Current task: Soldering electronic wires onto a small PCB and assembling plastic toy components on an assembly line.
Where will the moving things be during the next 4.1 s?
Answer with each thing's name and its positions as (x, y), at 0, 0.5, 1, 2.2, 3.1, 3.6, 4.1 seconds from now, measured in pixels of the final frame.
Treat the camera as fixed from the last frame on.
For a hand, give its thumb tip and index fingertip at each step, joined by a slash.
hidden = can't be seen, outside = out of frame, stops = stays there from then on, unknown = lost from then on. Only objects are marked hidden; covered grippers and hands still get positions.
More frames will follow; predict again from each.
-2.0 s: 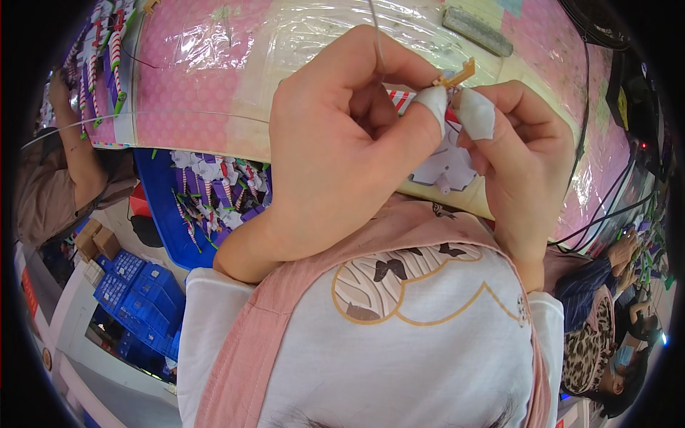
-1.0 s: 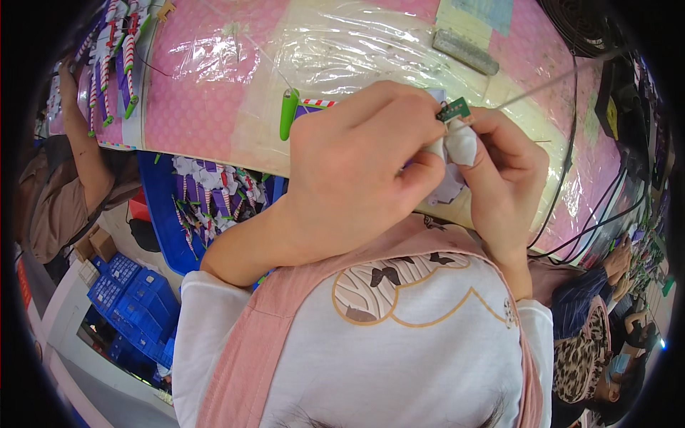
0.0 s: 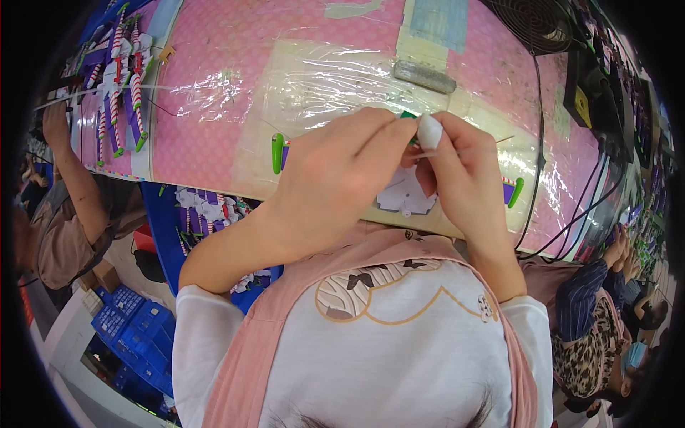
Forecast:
small green circuit board: (409, 117) (415, 126) (410, 99) (423, 110) (432, 118) (433, 118) (427, 79)
thin silver solder wire: (268, 124) (395, 84) (270, 147) (265, 139) (288, 137) (322, 108) (450, 91)
left hand: (385, 137)/(408, 117) (387, 137)/(394, 123) (395, 115)/(394, 103) (403, 125)/(401, 109) (408, 137)/(415, 120) (409, 153)/(424, 133) (413, 104)/(417, 80)
right hand: (422, 125)/(408, 141) (476, 148)/(485, 161) (458, 130)/(455, 124) (445, 122)/(445, 121) (445, 127)/(437, 122) (451, 121)/(439, 131) (442, 59)/(456, 67)

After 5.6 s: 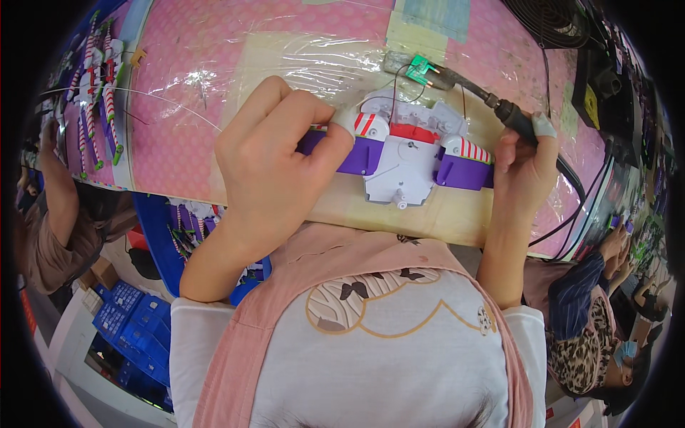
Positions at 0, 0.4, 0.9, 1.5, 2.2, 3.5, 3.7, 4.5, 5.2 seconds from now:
small green circuit board: (420, 70) (420, 70) (420, 70) (420, 70) (416, 43) hidden hidden hidden hidden
black-handled soldering iron: (512, 114) (507, 112) (507, 118) (503, 117) (606, 107) stops
thin silver solder wire: (214, 126) (216, 124) (215, 133) (209, 132) (261, 32) hidden hidden hidden hidden
purple and white toy wing assembly: (113, 59) (113, 59) (113, 59) (113, 59) (113, 59) (113, 59) (121, 71) (416, 188) (382, 196)
purple and white toy wing assembly: (91, 70) (91, 70) (91, 70) (91, 70) (91, 70) (86, 80) (83, 92) (196, 7) (191, 6)
small green circuit board: hidden hidden hidden hidden (120, 56) hidden hidden hidden (478, 165)
left hand: (328, 121)/(323, 116) (334, 121)/(327, 118) (334, 131)/(327, 131) (326, 130)/(320, 129) (403, 49)/(383, 40) (118, 128)/(118, 116) (100, 132)/(92, 131) (190, 70)/(183, 61) (287, 139)/(278, 126)
right hand: (542, 114)/(520, 114) (536, 111)/(516, 113) (538, 118)/(518, 118) (537, 116)/(516, 117) (552, 120)/(542, 114) (141, 74)/(157, 90) (130, 95)/(135, 98) (487, 238)/(480, 202) (383, 165)/(373, 157)

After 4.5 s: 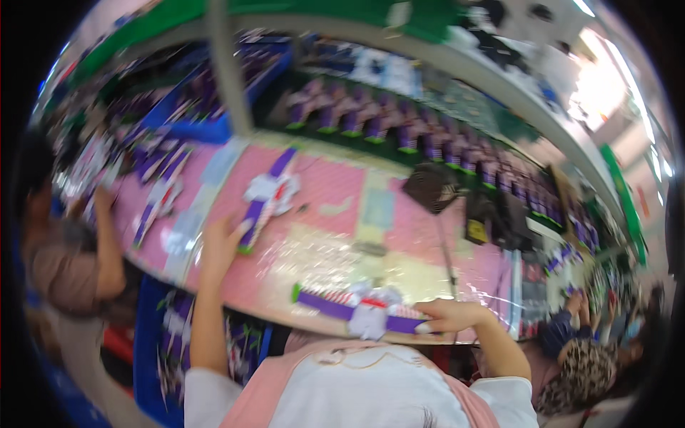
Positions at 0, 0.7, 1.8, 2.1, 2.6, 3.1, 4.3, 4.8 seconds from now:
thin silver solder wire: hidden hidden (339, 232) (343, 276) (315, 275) (284, 273) (288, 277) (291, 269)
purple and white toy wing assembly: (370, 314) (353, 307) (366, 309) (367, 307) (360, 309) (363, 305) stops
small green circuit board: hidden (381, 256) hidden hidden (359, 257) (353, 252) (339, 258) (346, 255)
left hand: (245, 228)/(236, 219) (304, 280)/(299, 274) (344, 270)/(356, 253) (333, 292)/(336, 268) (352, 273)/(343, 271) (346, 271)/(345, 262) (345, 287)/(347, 279) (348, 285)/(351, 277)
right hand: (422, 332)/(413, 318) (353, 292)/(348, 287) (359, 281)/(353, 281) (365, 276)/(359, 278) (367, 296)/(363, 293) (381, 277)/(373, 273) (360, 279)/(358, 278) (365, 282)/(363, 280)

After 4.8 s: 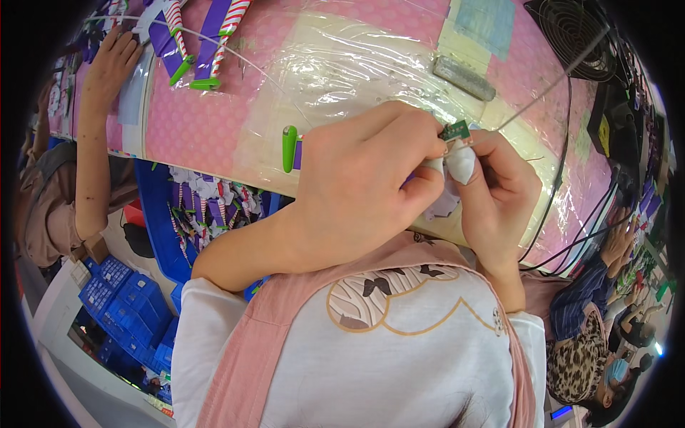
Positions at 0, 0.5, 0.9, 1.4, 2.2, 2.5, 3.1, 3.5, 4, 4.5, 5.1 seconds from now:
thin silver solder wire: (294, 107) (299, 83) (316, 98) (299, 92) (289, 123) (295, 112) (297, 112) (302, 118) (363, 71) (263, 33) (259, 88)
small green circuit board: (455, 132) (454, 132) (457, 114) (449, 104) (463, 107) (467, 112) (474, 116) (475, 120) (468, 96) (461, 79) (461, 79)
left hand: (418, 152)/(431, 141) (419, 156)/(444, 144) (430, 135)/(451, 122) (428, 116)/(429, 101) (434, 120)/(433, 99) (430, 127)/(434, 104) (433, 130)/(441, 110) (439, 138)/(447, 123) (452, 136)/(463, 127) (421, 64)/(416, 49) (386, 97)/(377, 98)
right hand: (452, 149)/(448, 142) (462, 150)/(449, 147) (492, 118)/(460, 127) (508, 146)/(507, 138) (475, 123)/(464, 120) (478, 124)/(464, 124) (481, 124)/(464, 131) (478, 129)/(464, 126) (475, 105)/(471, 114) (638, 152)/(621, 125) (561, 145)/(546, 143)

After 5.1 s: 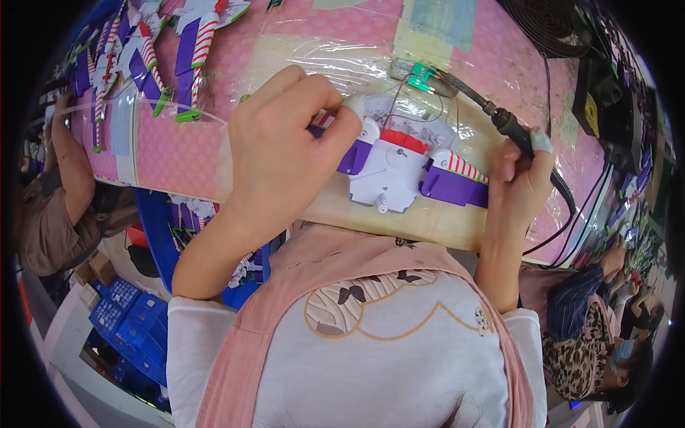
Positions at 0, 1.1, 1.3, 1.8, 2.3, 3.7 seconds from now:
black-handled soldering iron: (507, 122) (494, 126) (528, 130) (615, 120) hidden hidden
thin silver solder wire: (219, 121) (218, 118) (197, 101) hidden hidden hidden
purple and white toy wing assembly: (205, 17) (205, 17) (205, 17) (205, 17) (205, 17) (409, 230)
left hand: (340, 111)/(330, 113) (340, 112)/(328, 111) (327, 99)/(313, 97) (403, 107)/(418, 66) (167, 145)/(186, 114) (287, 158)/(278, 171)
right hand: (541, 132)/(524, 132) (530, 129)/(514, 134) (571, 150)/(556, 148) (558, 136)/(555, 123) unknown

